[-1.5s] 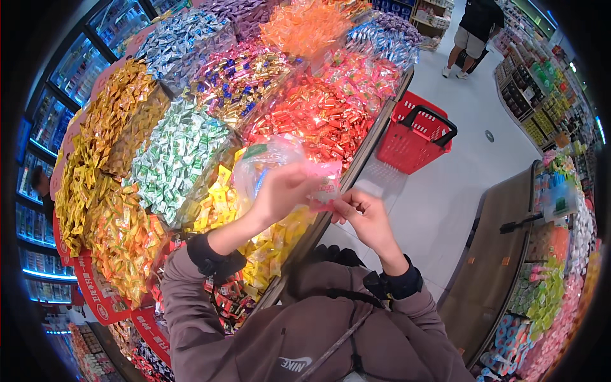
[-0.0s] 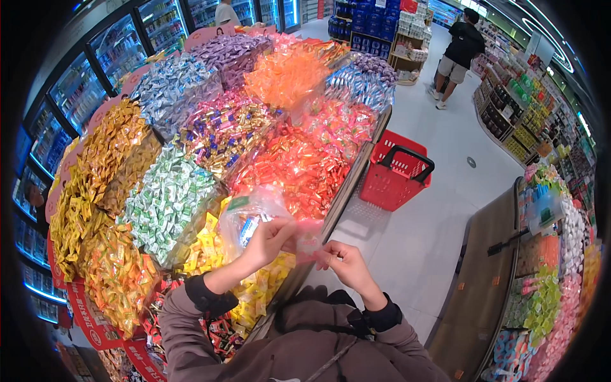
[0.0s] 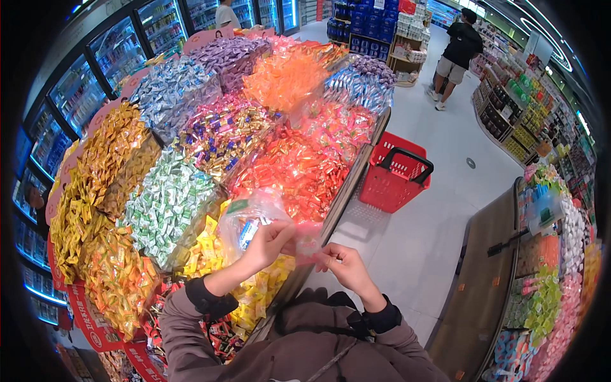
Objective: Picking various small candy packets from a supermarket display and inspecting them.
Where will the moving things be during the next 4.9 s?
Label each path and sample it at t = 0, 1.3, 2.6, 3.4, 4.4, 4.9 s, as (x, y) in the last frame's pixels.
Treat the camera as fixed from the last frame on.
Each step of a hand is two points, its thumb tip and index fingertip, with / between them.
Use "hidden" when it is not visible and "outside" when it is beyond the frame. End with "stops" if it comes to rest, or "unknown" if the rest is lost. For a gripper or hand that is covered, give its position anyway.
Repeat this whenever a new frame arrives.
pink candy packet: (307, 244) (377, 150) hidden hidden hidden hidden
left hand: (292, 223)/(298, 234) (381, 144)/(380, 132) (277, 34)/(277, 33) (273, 41)/(266, 42) (366, 14)/(359, 12) (371, 54)/(366, 53)
right hand: (320, 253)/(317, 256) (390, 167)/(384, 167) (373, 126)/(368, 132) (372, 126)/(368, 129) (378, 152)/(374, 156) (379, 177)/(373, 180)

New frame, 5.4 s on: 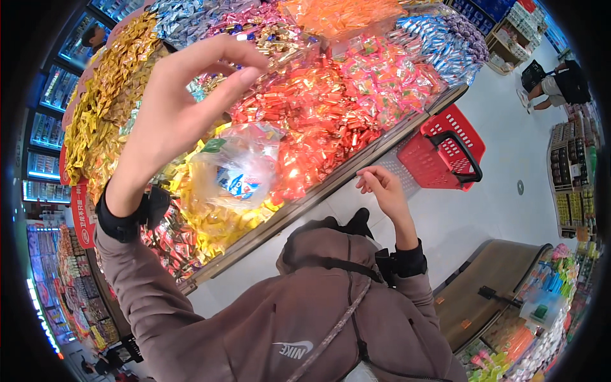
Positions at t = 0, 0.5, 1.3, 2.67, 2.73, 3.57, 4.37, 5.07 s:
blue QQ candy packet: (237, 183) (231, 189) (243, 185) (257, 205) (256, 206) (255, 212) (252, 215) (256, 219)
left hand: (254, 73)/(260, 64) (226, 181)/(227, 175) (223, 188)/(229, 178) (233, 208)/(228, 210) (232, 210)/(227, 211) unknown
right hand: (366, 171)/(358, 172) (304, 200)/(301, 196) (268, 204)/(263, 189) (288, 188)/(282, 201) (288, 188)/(282, 202) (288, 196)/(280, 209) (288, 200)/(277, 207) (290, 207)/(279, 213)

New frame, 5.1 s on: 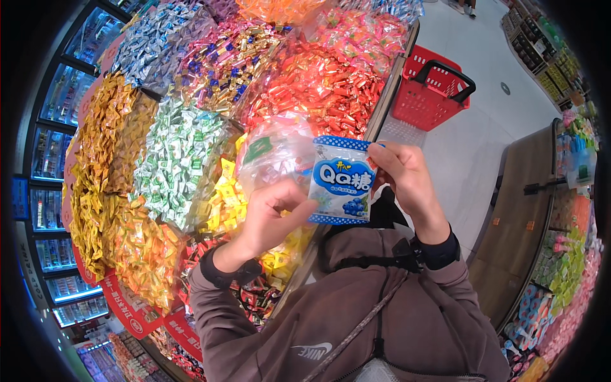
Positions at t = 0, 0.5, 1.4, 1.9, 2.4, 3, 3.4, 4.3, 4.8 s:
blue QQ candy packet: (342, 180) (339, 181) (339, 182) (343, 178) (346, 156) (346, 161) (355, 173) (341, 160) (354, 162)
left hand: (313, 204)/(306, 207) (309, 205)/(308, 201) (317, 211)/(317, 205) (321, 208)/(321, 203) (326, 198)/(324, 178) (316, 166)/(328, 162) (306, 167)/(334, 167) (325, 177)/(329, 163) (314, 178)/(335, 150)
right hand: (373, 144)/(360, 164) (370, 145)/(359, 165) (371, 149)/(359, 167) (376, 147)/(362, 164) (375, 138)/(360, 147) (383, 141)/(376, 137) (387, 145)/(383, 144) (379, 145)/(371, 149) (392, 132)/(367, 154)

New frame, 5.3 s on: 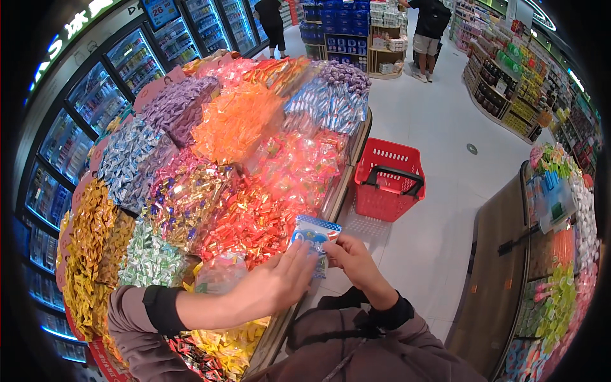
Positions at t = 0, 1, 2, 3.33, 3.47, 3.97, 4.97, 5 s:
blue QQ candy packet: (314, 243) (340, 161) (298, 98) (317, 104) (318, 109) hidden hidden hidden
left hand: (294, 278)/(307, 252) (340, 162)/(335, 160) (299, 98)/(295, 98) (319, 108)/(314, 103) (317, 115)/(314, 111) (322, 118)/(318, 115) (322, 124)/(318, 123) (321, 124)/(317, 124)
right hand: (326, 241)/(317, 240) (351, 158)/(348, 154) (336, 116)/(332, 112) (333, 117)/(326, 118) stops

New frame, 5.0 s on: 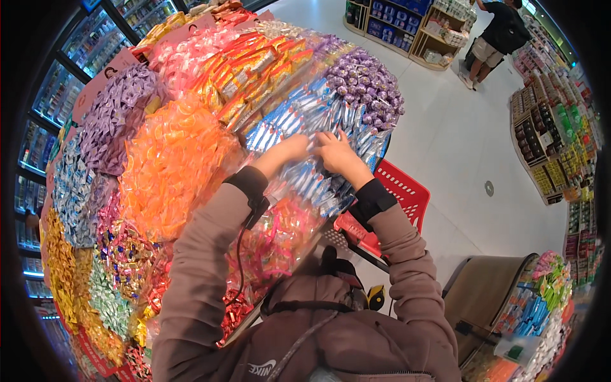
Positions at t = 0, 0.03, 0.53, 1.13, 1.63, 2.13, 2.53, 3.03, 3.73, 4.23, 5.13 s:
left hand: (309, 153)/(305, 147) (308, 153)/(304, 147) (308, 155)/(305, 150) (305, 146)/(304, 145) (302, 138)/(303, 130) (302, 138)/(303, 134) (302, 141)/(301, 135) (293, 137)/(294, 131) (290, 159)/(282, 156) (282, 153)/(286, 149) (265, 175)/(258, 175)
right hand: (323, 154)/(315, 152) (322, 154)/(315, 151) (319, 153)/(312, 150) (321, 152)/(316, 148) (323, 150)/(310, 140) (317, 151)/(309, 142) (315, 155)/(307, 143) (337, 157)/(323, 141) (327, 205)/(317, 189) (323, 207)/(316, 192) (316, 220)/(306, 208)

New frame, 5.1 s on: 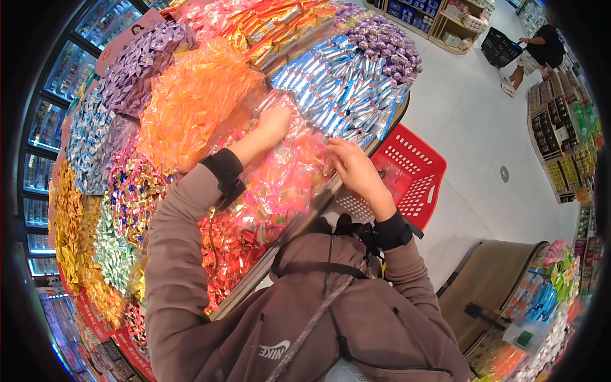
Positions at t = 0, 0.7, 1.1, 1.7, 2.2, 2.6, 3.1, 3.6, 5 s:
left hand: (288, 118)/(280, 119) (291, 133)/(288, 127) (297, 127)/(300, 123) (303, 125)/(300, 120) (275, 132)/(280, 117) (232, 133)/(235, 113) (149, 237)/(139, 218) (119, 292)/(107, 281) (165, 319)/(163, 318)
right hand: (337, 157)/(328, 144) (342, 157)/(333, 145) (344, 155)/(336, 143) (347, 153)/(342, 143) (326, 171)/(317, 159) (303, 186)/(298, 172) (248, 256)/(243, 244) (274, 302)/(270, 291) (234, 332)/(231, 321)

